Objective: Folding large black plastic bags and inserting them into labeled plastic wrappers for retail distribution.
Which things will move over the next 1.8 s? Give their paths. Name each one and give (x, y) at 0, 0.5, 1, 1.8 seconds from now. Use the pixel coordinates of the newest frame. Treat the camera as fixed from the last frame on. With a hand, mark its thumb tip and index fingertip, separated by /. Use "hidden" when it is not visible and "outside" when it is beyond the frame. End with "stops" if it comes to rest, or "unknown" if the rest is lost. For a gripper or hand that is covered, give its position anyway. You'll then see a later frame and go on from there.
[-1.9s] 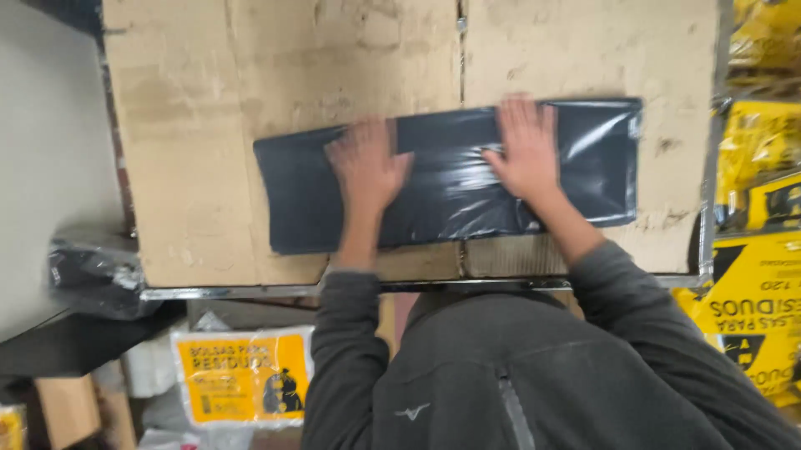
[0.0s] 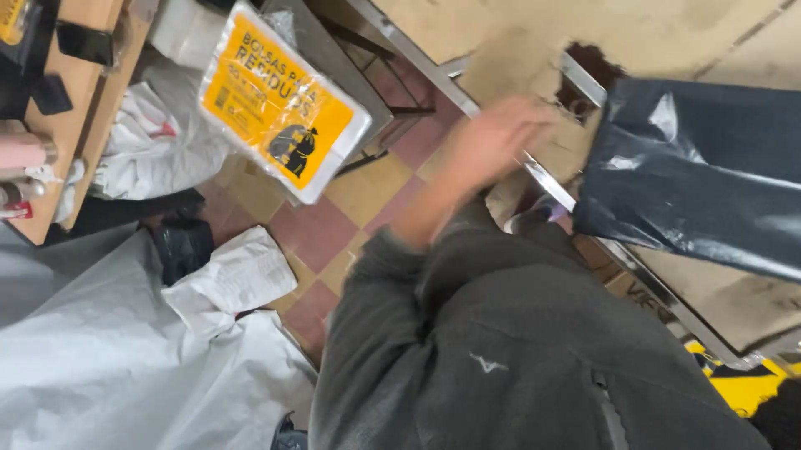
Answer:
folded black plastic bag: hidden hidden (670, 199) outside
yellow printed plastic wrapper: (283, 101) (268, 80) (304, 116) outside
left hand: (541, 139)/(551, 124) (330, 139)/(324, 135) (318, 109)/(322, 110) (669, 266)/(688, 265)

